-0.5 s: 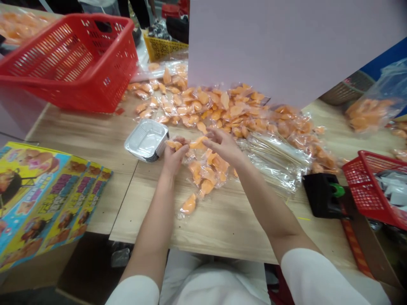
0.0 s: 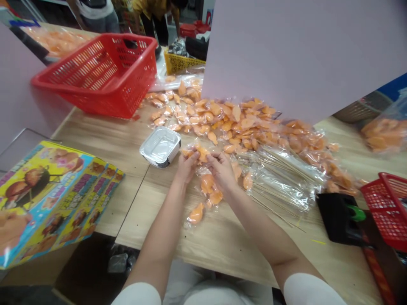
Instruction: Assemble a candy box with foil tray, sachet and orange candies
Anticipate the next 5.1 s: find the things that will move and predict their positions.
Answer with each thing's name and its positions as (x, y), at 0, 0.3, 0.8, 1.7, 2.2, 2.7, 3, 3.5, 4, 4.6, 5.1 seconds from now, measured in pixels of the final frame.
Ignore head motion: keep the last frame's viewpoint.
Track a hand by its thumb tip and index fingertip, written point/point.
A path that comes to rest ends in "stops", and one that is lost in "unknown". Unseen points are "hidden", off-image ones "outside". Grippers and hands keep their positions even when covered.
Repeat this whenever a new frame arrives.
handful of wrapped orange candies: hidden hidden hidden hidden hidden hidden hidden hidden (238, 119) (260, 106) (266, 87)
left hand: (201, 153)/(197, 150) (199, 151)/(199, 147) (197, 148)/(193, 147) (200, 149)/(195, 149) (198, 150)/(192, 145) (192, 151)/(196, 148) (201, 161)/(199, 148) (196, 150)/(191, 148) (199, 152)/(192, 149) (198, 152)/(192, 147) (196, 150)/(190, 147)
right hand: (207, 155)/(211, 155) (201, 156)/(205, 159) (213, 140)/(211, 136) (224, 155)/(219, 150) (213, 128)/(208, 127) (237, 120)/(234, 126) (213, 151)/(207, 153) (228, 135)/(229, 113) (233, 117)/(228, 108) (266, 104)/(267, 101) (259, 99)/(262, 97)

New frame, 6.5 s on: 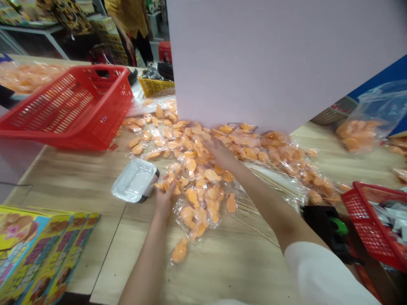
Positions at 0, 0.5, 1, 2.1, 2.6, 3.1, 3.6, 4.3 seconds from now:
bunch of wrapped orange candies: (167, 184) (168, 184) (168, 183) (168, 184) (167, 183) (164, 189) (167, 190) (169, 197)
left hand: (174, 182)/(171, 178) (174, 183)/(171, 177) (175, 183)/(171, 177) (176, 183)/(171, 177) (175, 183)/(171, 176) (165, 192)/(174, 182) (167, 190)/(171, 179) (171, 195)/(176, 187)
right hand: (211, 157)/(204, 142) (220, 137)/(216, 132) (172, 158)/(161, 135) (203, 135)/(202, 120) (201, 134)/(201, 130) (187, 178)/(183, 171) (211, 162)/(201, 166) (212, 161)/(207, 152)

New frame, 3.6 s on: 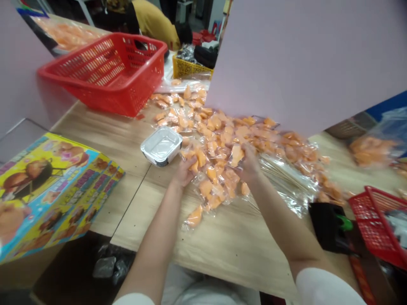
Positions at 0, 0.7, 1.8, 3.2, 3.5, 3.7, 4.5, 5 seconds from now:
bunch of wrapped orange candies: (194, 158) (195, 165) (197, 163) (200, 163) stops
handful of wrapped orange candies: hidden hidden hidden (238, 83) (245, 88) (245, 77) hidden hidden
left hand: (197, 157)/(198, 151) (199, 163)/(201, 159) (203, 161)/(206, 155) (207, 160)/(208, 156) stops
right hand: (241, 140)/(227, 145) (246, 136)/(240, 130) (195, 104)/(189, 93) (238, 95)/(241, 80) (243, 100)/(248, 83) (243, 95)/(249, 75) (217, 122)/(213, 105) (215, 108)/(212, 114)

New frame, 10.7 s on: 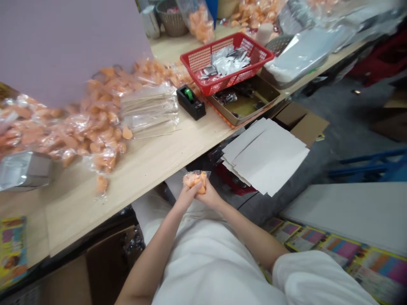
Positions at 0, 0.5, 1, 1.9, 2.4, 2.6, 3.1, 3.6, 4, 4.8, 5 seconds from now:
bunch of wrapped orange candies: (196, 181) (191, 180) (203, 183) (205, 185) (211, 176) (246, 158) (268, 147) (203, 129) (202, 131) (208, 128) (208, 128)
left hand: (202, 181)/(199, 176) (198, 182)/(192, 171) (210, 183)/(205, 178) (201, 181)/(202, 178) (204, 176)/(201, 171) (200, 180)/(198, 175) (196, 189)/(195, 186) (197, 192)/(198, 186) (188, 195)/(190, 189) (115, 185)/(100, 178) (111, 179)/(98, 171)
right hand: (189, 195)/(194, 177) (187, 194)/(192, 175) (197, 199)/(201, 182) (206, 196)/(202, 179) (210, 182)/(210, 171) (239, 160)/(242, 157) (262, 144)/(264, 142) (199, 137)/(201, 127) (202, 131)/(212, 114) (165, 144)/(157, 140) (121, 152)/(106, 151)

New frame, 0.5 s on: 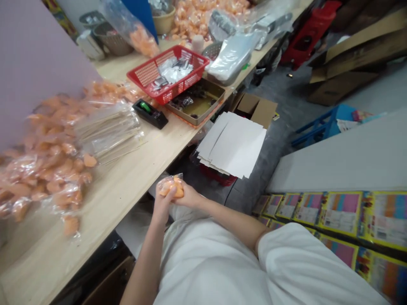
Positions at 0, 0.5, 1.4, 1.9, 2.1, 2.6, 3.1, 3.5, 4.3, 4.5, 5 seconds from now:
bunch of wrapped orange candies: (171, 187) (181, 187) (184, 188) (189, 178) (217, 152) (232, 137) (169, 137) (170, 138) (176, 134) stops
left hand: (175, 187)/(169, 179) (186, 185)/(181, 182) (178, 186)/(180, 183) (181, 180)/(180, 176) (178, 185)/(177, 181) (178, 194)/(178, 193) (179, 197)/(180, 192) (171, 203)/(173, 197) (90, 219)/(69, 218) (84, 215)/(65, 211) (58, 171)/(22, 165)
right hand: (168, 203)/(171, 183) (179, 205)/(179, 187) (184, 198)/(180, 183) (187, 184)/(187, 173) (211, 155)/(214, 152) (225, 136)/(227, 134) (166, 145)/(167, 136) (168, 139)/(175, 121) (134, 161)/(125, 160) (87, 183)/(69, 187) (81, 159)/(78, 161)

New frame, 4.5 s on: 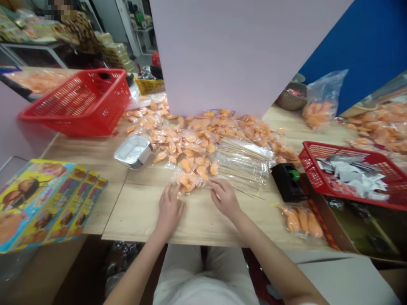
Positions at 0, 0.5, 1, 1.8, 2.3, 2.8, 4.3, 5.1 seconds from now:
wrapped orange candy: hidden hidden (213, 168) (212, 168) (212, 168) (212, 169) (222, 175) (226, 175)
left hand: (183, 200)/(179, 185) (199, 157)/(191, 137) (180, 149)/(187, 136) (150, 112)/(143, 106) unknown
right hand: (213, 190)/(205, 182) (221, 167)/(216, 163) (218, 166)/(213, 163) (216, 167)/(211, 164) (216, 168)/(212, 166) (215, 168)/(211, 165) (226, 172)/(221, 172) (224, 176)/(225, 171)

